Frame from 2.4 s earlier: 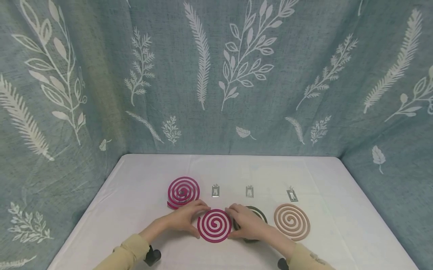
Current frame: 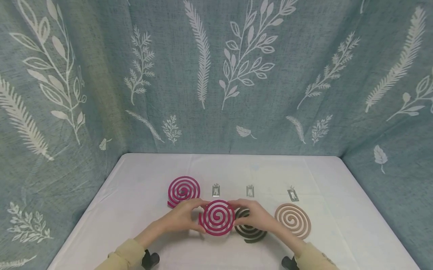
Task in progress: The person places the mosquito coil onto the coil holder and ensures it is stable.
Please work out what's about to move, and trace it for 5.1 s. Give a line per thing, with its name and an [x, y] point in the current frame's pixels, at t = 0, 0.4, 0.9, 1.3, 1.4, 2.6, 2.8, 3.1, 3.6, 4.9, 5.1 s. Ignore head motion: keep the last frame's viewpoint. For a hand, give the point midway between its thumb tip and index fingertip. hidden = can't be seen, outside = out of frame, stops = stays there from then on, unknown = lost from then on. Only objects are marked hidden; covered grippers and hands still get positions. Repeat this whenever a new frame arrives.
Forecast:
magenta mosquito coil: [218, 218] [219, 202] [220, 185] [221, 176] [221, 175] [218, 172] [218, 174] [219, 176] [218, 181] stops
left hand: [202, 214] [201, 200] [201, 183] [200, 177] [199, 176] [199, 176] [199, 178] [199, 181] [199, 184] stops
right hand: [220, 210] [224, 195] [227, 182] [228, 174] [228, 173] [222, 173] [221, 176] [221, 178] [221, 181] stops

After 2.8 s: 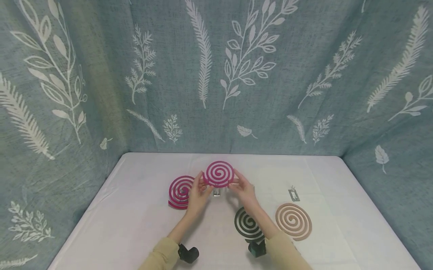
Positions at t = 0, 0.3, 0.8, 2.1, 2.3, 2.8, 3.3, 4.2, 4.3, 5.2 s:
magenta mosquito coil: [219, 174] [220, 176] [219, 180] [218, 183] stops
left hand: [200, 177] [200, 180] [200, 184] stops
right hand: [222, 175] [222, 178] [222, 180] [221, 183] stops

